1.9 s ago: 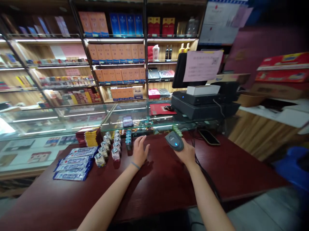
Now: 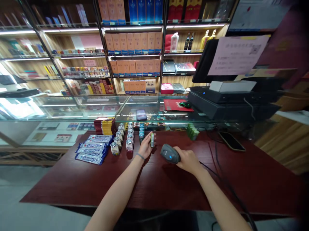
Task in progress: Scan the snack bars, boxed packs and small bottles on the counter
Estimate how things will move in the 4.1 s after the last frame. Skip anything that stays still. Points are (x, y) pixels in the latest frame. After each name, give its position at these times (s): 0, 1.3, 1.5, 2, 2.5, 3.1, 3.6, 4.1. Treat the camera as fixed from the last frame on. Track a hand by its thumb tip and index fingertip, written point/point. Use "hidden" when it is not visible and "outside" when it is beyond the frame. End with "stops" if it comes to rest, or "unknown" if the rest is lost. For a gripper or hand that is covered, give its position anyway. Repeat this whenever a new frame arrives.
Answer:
gray handheld barcode scanner: (170, 154) (182, 147) (183, 146) (185, 146) (188, 143) (222, 138) (221, 139) (201, 141)
small green boxed pack: (153, 140) (153, 129) (152, 126) (152, 127) (157, 127) stops
small green boxed pack: (195, 134) (195, 134) (195, 134) (195, 134) (195, 134) (196, 133) (195, 136) (160, 137)
left hand: (151, 136)/(151, 132) (156, 130)/(152, 127) (155, 128)/(152, 126) (155, 127)/(150, 124) (160, 131)/(153, 124) (195, 140)/(196, 129) (196, 139)/(197, 135) (160, 134)/(157, 130)
right hand: (176, 158)/(173, 150) (185, 151)/(185, 146) (186, 150)/(186, 145) (188, 150)/(187, 144) (189, 148)/(191, 142) (216, 142)/(224, 140) (215, 142)/(224, 140) (197, 145)/(203, 141)

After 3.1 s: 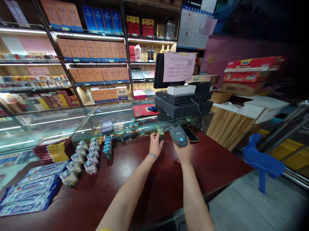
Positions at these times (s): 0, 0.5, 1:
gray handheld barcode scanner: (179, 136) (178, 137) (163, 143)
small green boxed pack: (161, 135) (160, 138) (128, 147)
left hand: (162, 141)/(160, 131) (162, 141)/(162, 137) (126, 144)/(125, 140)
right hand: (174, 141)/(180, 137) (174, 141)/(180, 137) (160, 147)/(165, 142)

